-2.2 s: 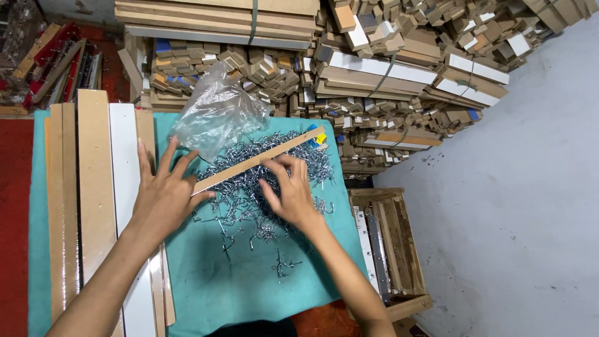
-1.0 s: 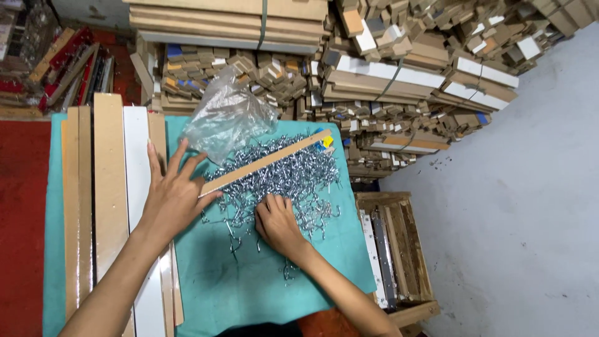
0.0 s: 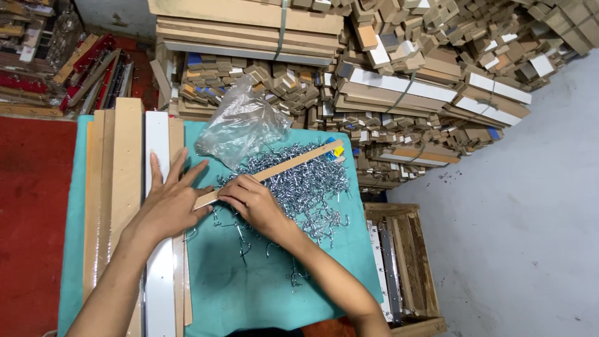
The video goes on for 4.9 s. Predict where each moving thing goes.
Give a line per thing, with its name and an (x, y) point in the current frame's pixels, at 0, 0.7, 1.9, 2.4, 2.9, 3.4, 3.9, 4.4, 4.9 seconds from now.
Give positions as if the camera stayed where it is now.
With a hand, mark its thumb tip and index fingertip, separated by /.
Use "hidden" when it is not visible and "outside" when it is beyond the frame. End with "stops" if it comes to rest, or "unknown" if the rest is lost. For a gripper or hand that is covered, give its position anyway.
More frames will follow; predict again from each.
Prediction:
left hand: (207, 210)/(210, 193) (209, 209)/(209, 193) (202, 210)/(202, 199) (207, 210)/(201, 200) (208, 210)/(205, 196) (206, 210)/(202, 200) (208, 209)/(209, 191) (213, 210)/(207, 174) (212, 210)/(207, 176)
right hand: (223, 195)/(220, 195) (211, 195)/(215, 198) (205, 199)/(217, 204) (211, 201)/(209, 200) (211, 198)/(216, 199) (208, 203)/(209, 193) (207, 200)/(217, 197) stops

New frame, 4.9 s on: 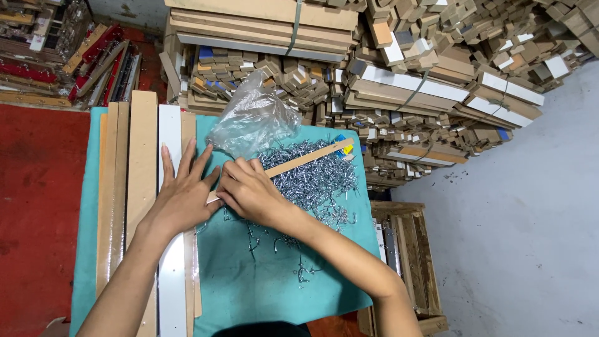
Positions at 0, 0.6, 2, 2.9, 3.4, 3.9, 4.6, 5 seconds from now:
right hand: (218, 192)/(227, 191) (218, 192)/(225, 190) (219, 194)/(224, 187) (224, 192)/(217, 189) (217, 194)/(222, 191) (224, 191)/(214, 193) (222, 193)/(218, 190) (219, 193)/(225, 191)

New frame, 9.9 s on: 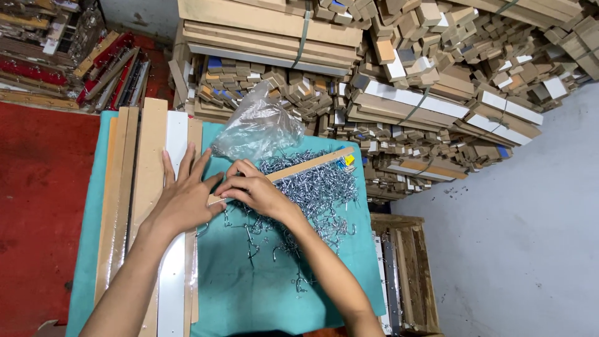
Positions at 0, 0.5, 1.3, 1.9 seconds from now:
left hand: (224, 208)/(220, 176) (223, 206)/(219, 175) (221, 206)/(214, 192) (225, 202)/(219, 194)
right hand: (223, 196)/(218, 193) (220, 196)/(224, 191) (242, 184)/(237, 181) (193, 230)/(205, 222)

